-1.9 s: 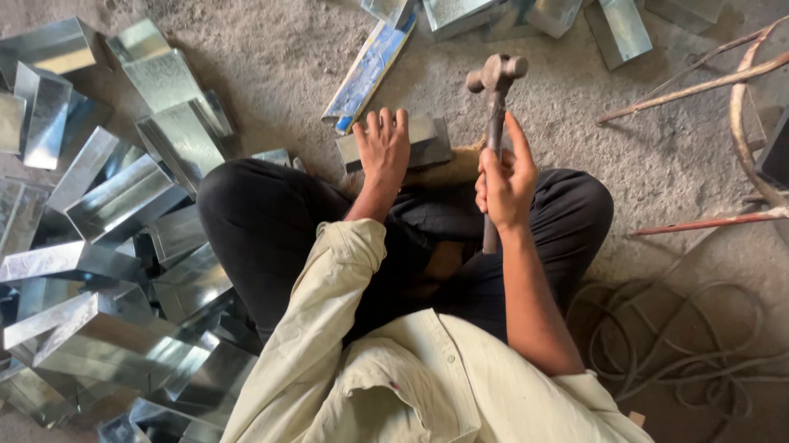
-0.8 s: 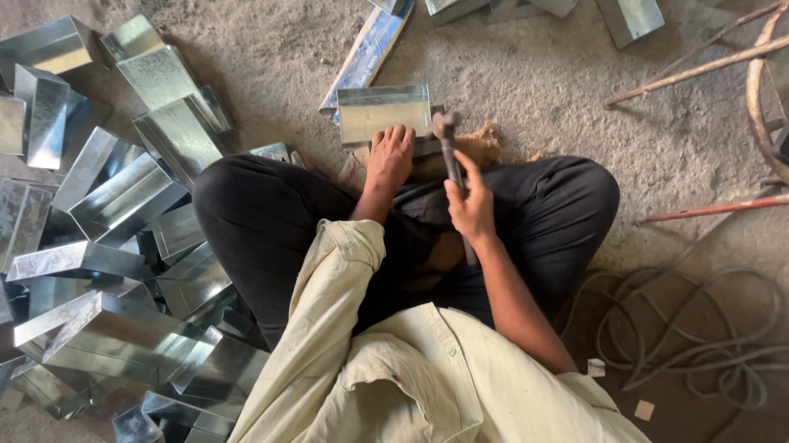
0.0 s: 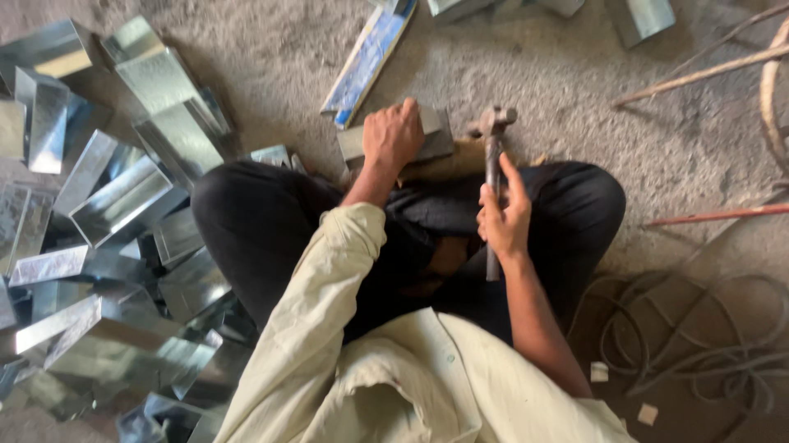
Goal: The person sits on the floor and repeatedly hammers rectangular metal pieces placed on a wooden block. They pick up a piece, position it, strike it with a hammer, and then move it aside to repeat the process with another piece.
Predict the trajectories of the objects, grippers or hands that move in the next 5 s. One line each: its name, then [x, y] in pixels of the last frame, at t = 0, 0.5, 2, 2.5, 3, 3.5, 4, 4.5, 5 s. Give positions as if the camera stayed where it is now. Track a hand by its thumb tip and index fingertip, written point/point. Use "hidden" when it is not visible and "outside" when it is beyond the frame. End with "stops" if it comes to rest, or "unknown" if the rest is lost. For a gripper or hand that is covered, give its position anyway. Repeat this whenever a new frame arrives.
hammer: [492, 166] [487, 182] [481, 153] [509, 134] [492, 135] [493, 135] [418, 130] [488, 113] [501, 148]
rectangular sheet-metal box: [390, 135] [421, 123] [388, 157] [391, 120] [392, 133] [391, 131] [426, 121] [393, 134] [397, 121]
left hand: [414, 112]/[410, 115] [395, 118]/[410, 127] [393, 140]/[415, 115] [412, 116]/[415, 100] [412, 122]/[411, 119] [413, 138]/[409, 112] [406, 135]/[397, 105] [415, 121]/[415, 111] [431, 160]/[416, 136]
right hand: [483, 189]/[499, 155] [478, 222]/[504, 181] [471, 188]/[487, 157] [499, 174]/[528, 133] [484, 173]/[501, 136] [488, 168]/[506, 123] [423, 164]/[425, 118] [486, 164]/[503, 114] [489, 188]/[507, 155]

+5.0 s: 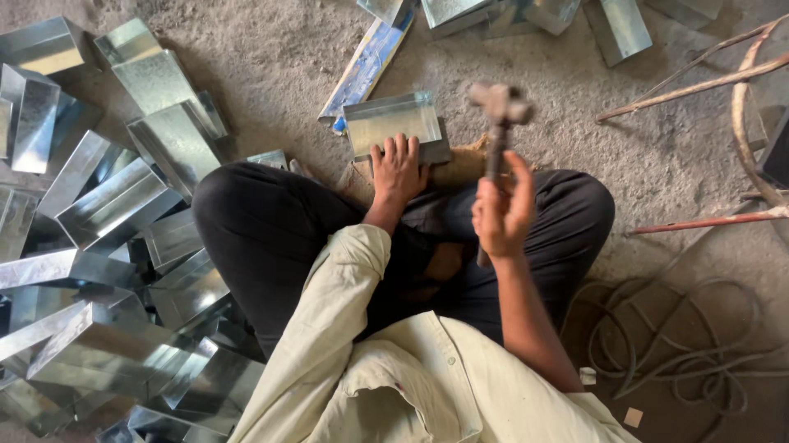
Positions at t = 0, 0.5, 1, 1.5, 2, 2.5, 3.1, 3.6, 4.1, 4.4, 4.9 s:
hammer: [496, 148] [543, 152] [479, 203] [509, 181] [452, 194] [450, 176] [449, 181] [462, 183] [445, 181] [461, 178] [463, 181]
rectangular sheet-metal box: [392, 124] [390, 136] [391, 142] [416, 132] [397, 126] [387, 141] outside hidden hidden hidden hidden
rectangular sheet-metal box: [117, 206] [117, 206] [117, 206] [117, 206] [117, 206] [117, 206] [117, 206] [117, 206] [117, 206] [132, 225] [333, 109]
left hand: [425, 162]/[411, 139] [416, 112]/[404, 126] [415, 112]/[402, 135] [378, 131]/[388, 150] [391, 126]/[380, 133] [374, 129]/[360, 108] [394, 33]/outside [197, 203]/[191, 183] [144, 244]/[108, 225] [128, 225]/[127, 216] [339, 124]/[346, 102]
right hand: [484, 187]/[501, 155] [528, 193]/[557, 157] [474, 225]/[485, 197] [490, 236]/[519, 205] [448, 218]/[459, 185] [442, 189]/[456, 169] [437, 192]/[454, 175] [446, 191]/[467, 175] [434, 188]/[443, 177] [449, 189]/[457, 188] [450, 192]/[459, 174]

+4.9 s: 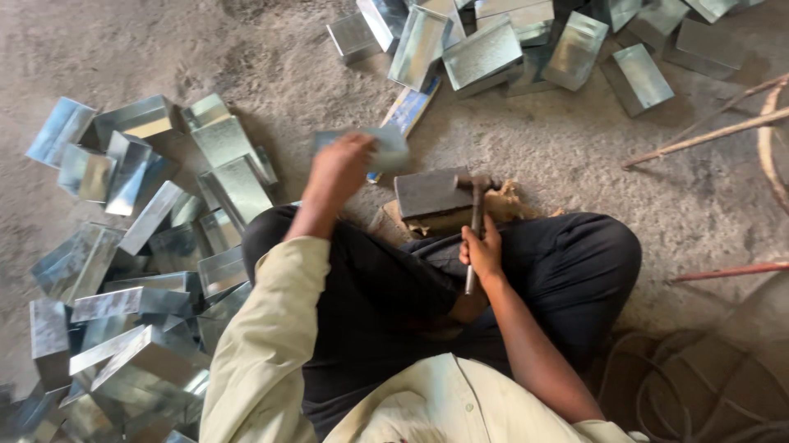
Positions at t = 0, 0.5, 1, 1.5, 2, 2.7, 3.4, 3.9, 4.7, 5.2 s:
hammer: [476, 219] [456, 207] [453, 191] [524, 163] [484, 170] [475, 156] [453, 157] [490, 156] [469, 185] [474, 186]
rectangular sheet-metal box: [360, 151] [406, 187] [413, 196] [411, 176] [407, 176] [450, 169] [448, 164] [416, 176] [408, 180] [410, 183]
left hand: [364, 164]/[371, 146] [411, 166]/[406, 136] [402, 180]/[419, 164] [420, 179]/[425, 157] [416, 174]/[421, 160] [426, 180]/[418, 153] [429, 180]/[424, 161] [420, 172]/[422, 159] [413, 174]/[416, 164] [415, 167]/[416, 155]
right hand: [464, 228]/[472, 213] [443, 228]/[462, 199] [450, 219]/[460, 186] [496, 206]/[529, 176] [474, 204]/[493, 171] [464, 209]/[488, 165] [453, 191]/[462, 155] [483, 199]/[502, 161] [465, 212]/[476, 185] [470, 217]/[484, 189]

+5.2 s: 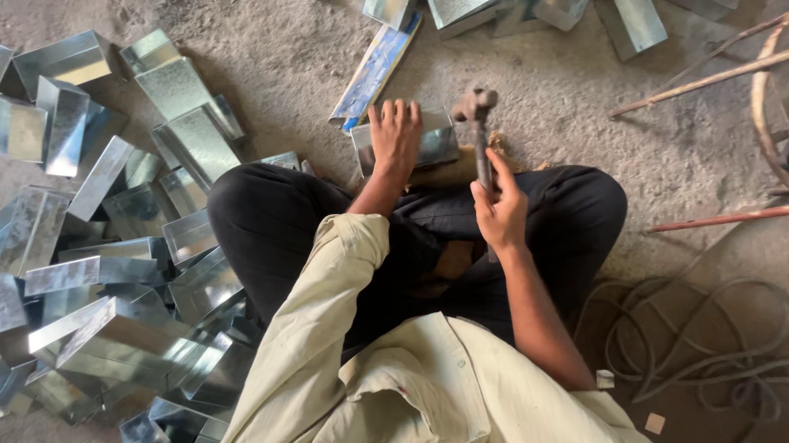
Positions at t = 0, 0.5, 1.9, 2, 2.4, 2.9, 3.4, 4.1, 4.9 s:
hammer: [481, 148] [482, 156] [483, 172] [488, 188] [484, 196] [494, 190] [466, 157] [494, 127] [448, 106]
rectangular sheet-metal box: [404, 141] [393, 119] [401, 142] [401, 142] [388, 115] [382, 160] [390, 165] [397, 141] [440, 120]
left hand: [409, 122]/[411, 108] [424, 151]/[414, 141] [423, 121]/[414, 128] [424, 119]/[415, 127] [410, 136]/[411, 118] [402, 139]/[416, 121] [398, 139]/[412, 123] [413, 126]/[413, 118] [416, 136]/[406, 110]
right hand: [476, 184]/[493, 152] [475, 191]/[492, 162] [484, 210]/[501, 184] [482, 215]/[497, 186] [481, 226]/[490, 199] [490, 226]/[507, 194] [466, 185]/[476, 155] [488, 164]/[500, 126] [456, 162]/[466, 118]

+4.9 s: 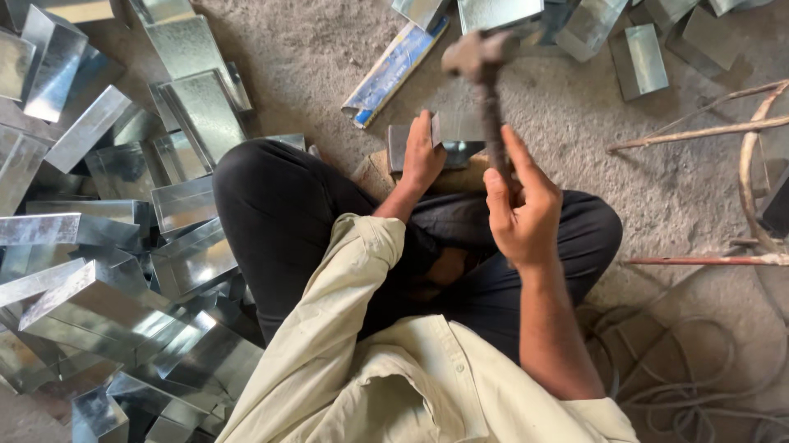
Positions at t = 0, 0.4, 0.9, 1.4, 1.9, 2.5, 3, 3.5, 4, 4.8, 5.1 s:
hammer: [492, 123] [500, 127] [566, 134] [508, 175] [573, 186] [539, 172] [485, 172] [506, 200] [509, 191] [537, 193] [509, 183]
rectangular sheet-metal box: [462, 133] [465, 134] [421, 150] [420, 159] [410, 133] [411, 133] [413, 133] [419, 149] [424, 146] stops
left hand: [435, 145]/[432, 118] [438, 148]/[432, 119] [439, 138]/[442, 132] [433, 137]/[438, 121] [441, 174]/[436, 157] [431, 164]/[433, 152] [434, 159]/[436, 149] [450, 140]/[440, 147] [454, 119]/[441, 133] [457, 118]/[442, 136] [462, 112]/[454, 125]
right hand: [491, 178]/[507, 137] [489, 182]/[507, 143] [543, 190]/[573, 151] [500, 197]/[514, 168] [551, 212]/[590, 191] [525, 185]/[549, 166] [479, 182]/[489, 159] [496, 207]/[517, 182] [499, 203]/[516, 182] [529, 210]/[550, 185] [502, 192]/[516, 164]

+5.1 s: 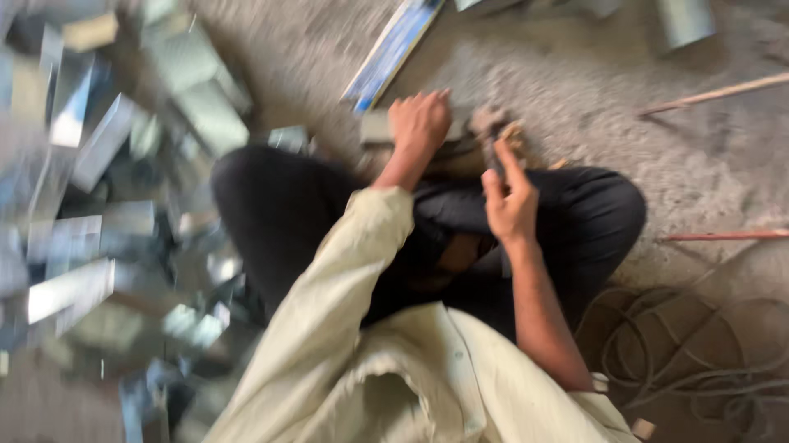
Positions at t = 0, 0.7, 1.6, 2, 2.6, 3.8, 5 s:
hammer: [496, 160] [481, 177] [472, 174] [473, 176] [466, 185] [470, 179] [468, 176]
rectangular sheet-metal box: [413, 127] [426, 112] [400, 127] [392, 144] hidden hidden hidden
rectangular sheet-metal box: [185, 223] [185, 223] [185, 223] [185, 223] [185, 223] [178, 224] [323, 31]
rectangular sheet-metal box: [199, 274] [199, 274] [199, 274] [199, 274] [199, 274] hidden [348, 107]
left hand: [444, 90]/[440, 105] [386, 100]/[400, 124] [420, 117]/[412, 88] [378, 129]/[361, 119] [531, 82]/outside [183, 237]/[184, 228] [363, 77]/[368, 67]
right hand: [489, 171]/[501, 139] [465, 208]/[501, 160] [453, 175]/[481, 145] [456, 178]/[477, 148] [449, 188]/[472, 158] [450, 180]/[476, 157] [452, 178]/[474, 155]

